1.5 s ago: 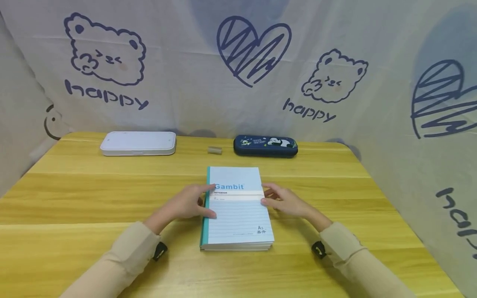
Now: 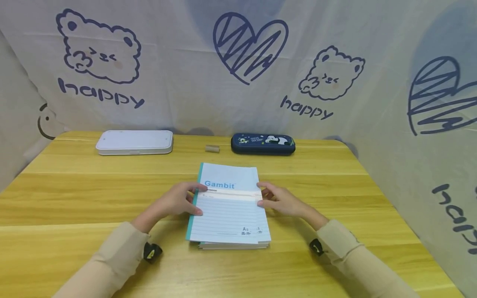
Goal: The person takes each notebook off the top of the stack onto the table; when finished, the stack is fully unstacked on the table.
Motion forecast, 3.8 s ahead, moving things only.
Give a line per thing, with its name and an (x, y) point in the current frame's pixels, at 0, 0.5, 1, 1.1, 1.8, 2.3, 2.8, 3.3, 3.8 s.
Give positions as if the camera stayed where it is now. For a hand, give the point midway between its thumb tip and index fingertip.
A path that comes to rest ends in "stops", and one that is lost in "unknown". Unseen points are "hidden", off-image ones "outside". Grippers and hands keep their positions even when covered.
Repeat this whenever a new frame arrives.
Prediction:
light blue Gambit notebook: (224, 202) (215, 204) (209, 205) (208, 204) (193, 197) (167, 193) (160, 198) (166, 202) (168, 204)
left hand: (205, 198) (201, 197) (195, 200) (195, 200) (180, 194) (156, 190) (150, 194) (157, 197) (159, 200)

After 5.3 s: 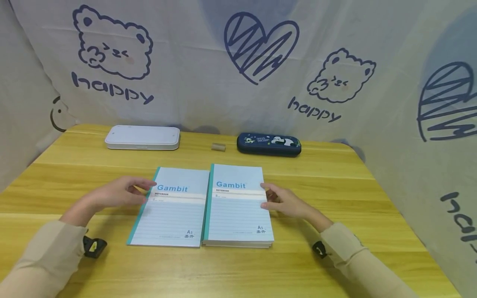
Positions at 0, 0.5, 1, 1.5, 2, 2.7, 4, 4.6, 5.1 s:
light blue Gambit notebook: (238, 202) (238, 202) (238, 202) (238, 202) (238, 202) (238, 202) (224, 205) (213, 207) (209, 203)
left hand: (156, 190) (174, 187) (198, 186) (215, 189) (218, 194) (216, 197) (206, 202) (197, 202) (193, 200)

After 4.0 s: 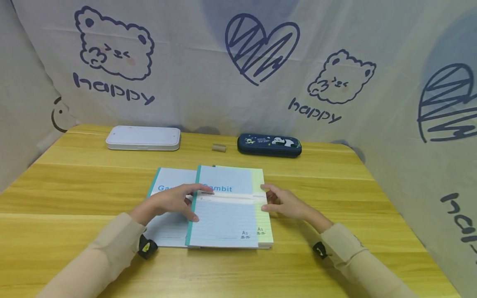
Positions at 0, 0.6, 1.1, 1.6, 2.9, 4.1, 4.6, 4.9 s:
light blue Gambit notebook: (224, 205) (213, 208) (209, 204) (198, 197) (132, 187) (102, 198) (107, 199) (108, 201)
left hand: (206, 202) (197, 202) (194, 200) (184, 194) (120, 184) (93, 188) (99, 190) (99, 194)

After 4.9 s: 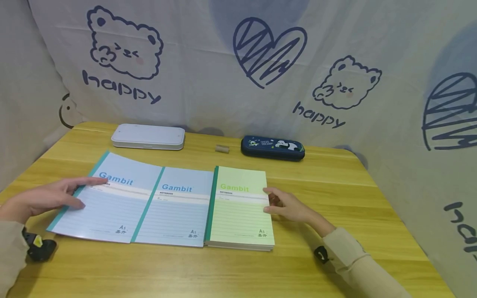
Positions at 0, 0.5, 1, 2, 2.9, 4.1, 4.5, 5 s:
left hand: (104, 191) (103, 190) (95, 186) (126, 176) (180, 179) (214, 190) (217, 190) (220, 193)

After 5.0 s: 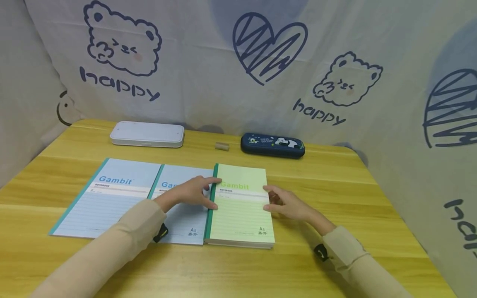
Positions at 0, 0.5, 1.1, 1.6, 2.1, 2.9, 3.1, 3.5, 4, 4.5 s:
light green Gambit notebook: (241, 202) (240, 202) (238, 202) (234, 203) (230, 204) (219, 203) (218, 202) (213, 198) (201, 192) (172, 190)
left hand: (219, 191) (219, 191) (215, 190) (213, 191) (215, 192) (208, 192) (207, 191) (203, 188) (190, 183) (165, 182)

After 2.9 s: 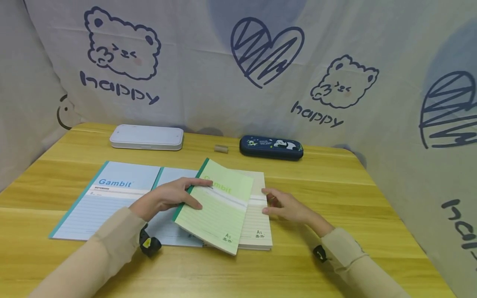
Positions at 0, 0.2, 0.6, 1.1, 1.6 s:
light green Gambit notebook: (218, 205) (217, 204) (213, 200) (200, 194) (171, 193)
left hand: (207, 194) (206, 193) (202, 190) (189, 186) (164, 185)

